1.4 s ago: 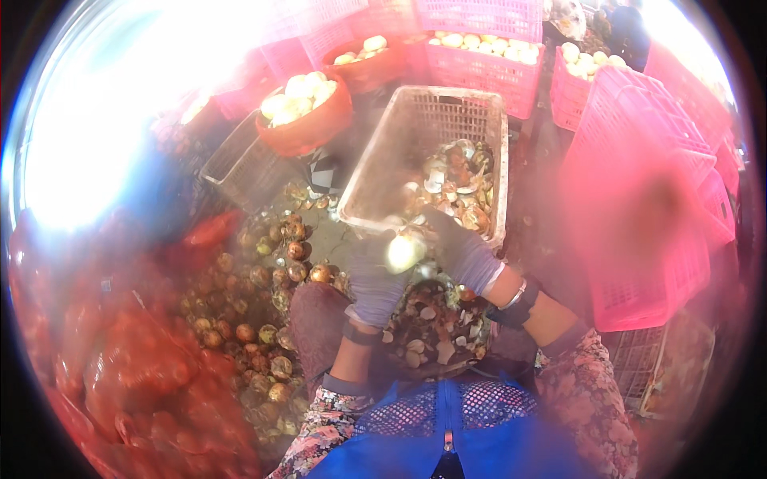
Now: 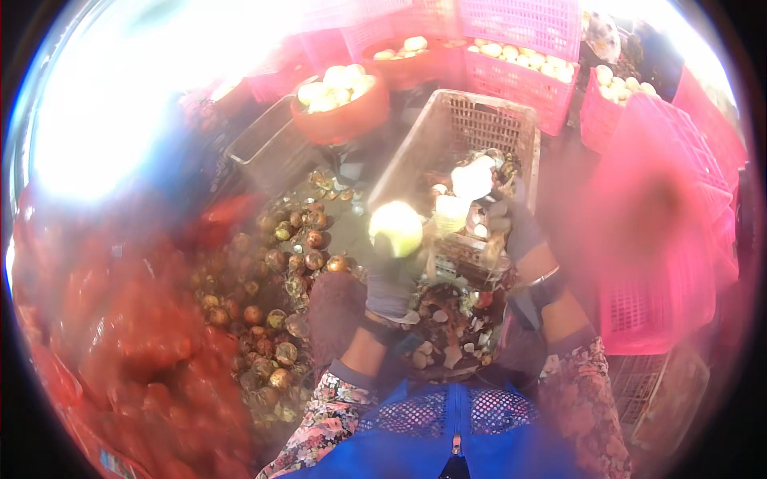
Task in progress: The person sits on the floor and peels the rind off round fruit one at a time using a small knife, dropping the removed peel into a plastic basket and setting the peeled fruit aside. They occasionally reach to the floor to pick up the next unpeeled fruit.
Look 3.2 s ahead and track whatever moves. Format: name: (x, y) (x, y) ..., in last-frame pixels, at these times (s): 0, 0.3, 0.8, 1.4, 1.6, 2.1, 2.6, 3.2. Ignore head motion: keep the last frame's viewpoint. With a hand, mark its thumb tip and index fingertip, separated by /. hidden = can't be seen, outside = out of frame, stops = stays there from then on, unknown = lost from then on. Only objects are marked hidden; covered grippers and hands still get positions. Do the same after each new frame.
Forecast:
pale peeled onion: (395, 228) (397, 222) (400, 222) (377, 225) (383, 235) (380, 24) hidden hidden
small knife: hidden hidden (448, 229) (474, 228) (482, 236) (473, 232) hidden hidden
left hand: (386, 241)/(402, 224) (378, 229)/(417, 219) (380, 228)/(420, 221) (366, 234)/(396, 226) (373, 243)/(397, 239) (420, 103)/(422, 99) (324, 310)/(323, 313) (339, 267)/(336, 267)
right hand: (492, 209)/(481, 203) (461, 206)/(461, 193) (444, 239)/(442, 225) (476, 234)/(476, 226) (484, 241)/(483, 236) (477, 248)/(473, 226) (479, 281)/(461, 264) (448, 276)/(433, 267)

